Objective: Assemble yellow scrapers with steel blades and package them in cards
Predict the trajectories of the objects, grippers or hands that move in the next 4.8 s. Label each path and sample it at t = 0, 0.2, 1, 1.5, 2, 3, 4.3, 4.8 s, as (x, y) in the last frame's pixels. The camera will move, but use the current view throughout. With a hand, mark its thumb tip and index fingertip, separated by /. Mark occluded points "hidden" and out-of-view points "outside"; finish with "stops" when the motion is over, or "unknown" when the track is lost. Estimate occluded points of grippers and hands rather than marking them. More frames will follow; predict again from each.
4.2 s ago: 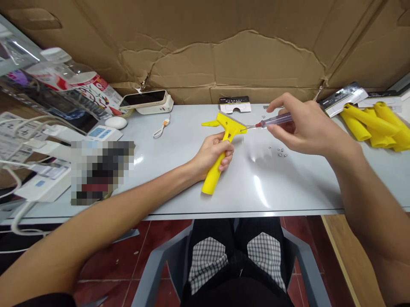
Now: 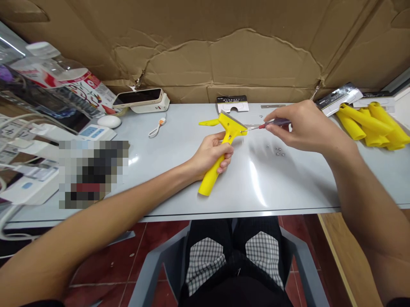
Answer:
clear purple screwdriver with red collar: (268, 125) (266, 135) (281, 126) (280, 125) (280, 126) (290, 133) stops
small silver screw: (267, 147) (267, 147) (267, 147) (267, 147) (267, 147) (267, 147) (253, 135) (247, 142)
left hand: (237, 152)/(233, 140) (237, 148)/(228, 140) (235, 145)/(226, 143) (227, 133)/(236, 136) (237, 133)/(234, 133) (237, 137)/(238, 141) (239, 143)/(241, 149) (239, 144)/(241, 149)
right hand: (268, 126)/(261, 124) (264, 138)/(250, 135) (282, 129)/(276, 126) (281, 129)/(275, 127) (278, 130)/(274, 127) (274, 140)/(269, 143) (248, 138)/(255, 139) (247, 143)/(249, 145)

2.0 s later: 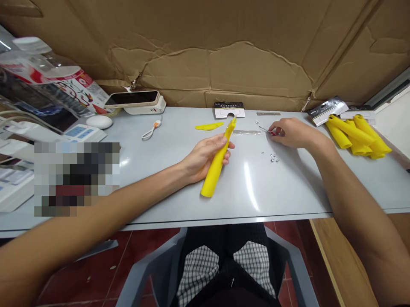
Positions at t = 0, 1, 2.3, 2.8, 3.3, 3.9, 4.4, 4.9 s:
clear purple screwdriver with red collar: (274, 133) (282, 141) stops
small silver screw: (263, 153) (263, 153) (249, 142) (243, 147) stops
left hand: (234, 139)/(230, 139) (234, 143)/(235, 147) (235, 149)/(237, 155) stops
right hand: (273, 137)/(269, 133) (268, 147)/(264, 150) (245, 145)/(251, 145) (243, 148)/(245, 151) (237, 153)/(249, 148) (245, 148)/(245, 152) stops

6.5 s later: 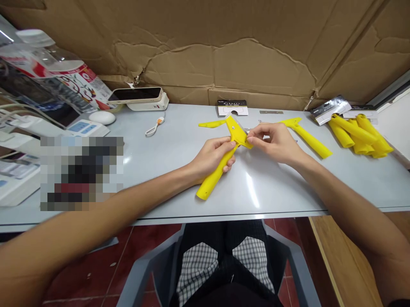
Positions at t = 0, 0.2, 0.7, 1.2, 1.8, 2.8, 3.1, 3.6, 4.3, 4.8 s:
small silver nut: hidden hidden hidden hidden hidden (276, 157) (276, 157) (277, 155) (270, 139) (246, 139)
left hand: (236, 143)/(237, 149) (234, 141)/(236, 145) (237, 140)/(238, 144) (237, 142)/(239, 146) (238, 142)/(240, 149) (241, 147)/(244, 138) (237, 146)/(239, 139) (237, 146)/(238, 141) (239, 148)/(240, 142) (242, 150)/(242, 144)
right hand: (247, 140)/(246, 142) (245, 138)/(245, 141) (241, 137)/(243, 141) (237, 141)/(245, 142) (245, 141)/(250, 130) (261, 114)/(270, 121) (273, 132)/(270, 133) (282, 154)/(281, 155) (269, 142)/(272, 146) (248, 139)/(245, 142)

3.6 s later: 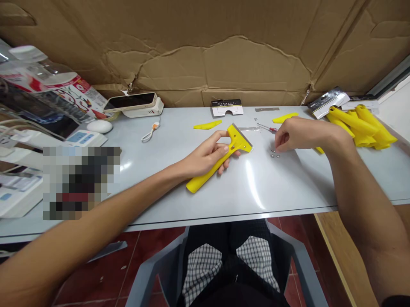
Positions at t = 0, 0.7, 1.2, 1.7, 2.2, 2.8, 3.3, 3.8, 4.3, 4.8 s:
clear purple screwdriver with red collar: (274, 130) (274, 130) (274, 130) (274, 130) (274, 130) (275, 130) (276, 130) (275, 132) (260, 132) (257, 134)
small silver nut: (274, 153) (265, 137) (239, 139) (238, 140) (239, 140) hidden hidden hidden hidden hidden
right hand: (279, 151)/(279, 152) (265, 139)/(269, 143) (242, 138)/(240, 141) (239, 141)/(241, 144) (239, 140)/(243, 143) (253, 121)/(258, 127) (280, 134)/(276, 127) (277, 136)/(272, 133) (265, 137)/(254, 135) (261, 139)/(251, 137)

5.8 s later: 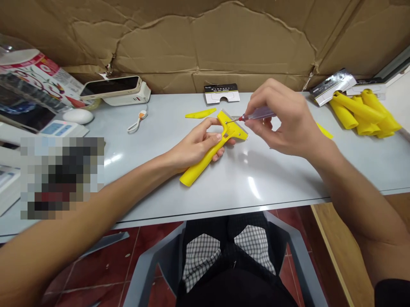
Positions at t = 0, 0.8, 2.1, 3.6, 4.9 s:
right hand: (248, 118)/(246, 120) (255, 119)/(255, 110) (257, 115)/(263, 109) (258, 118)/(260, 113) (259, 118)/(266, 111)

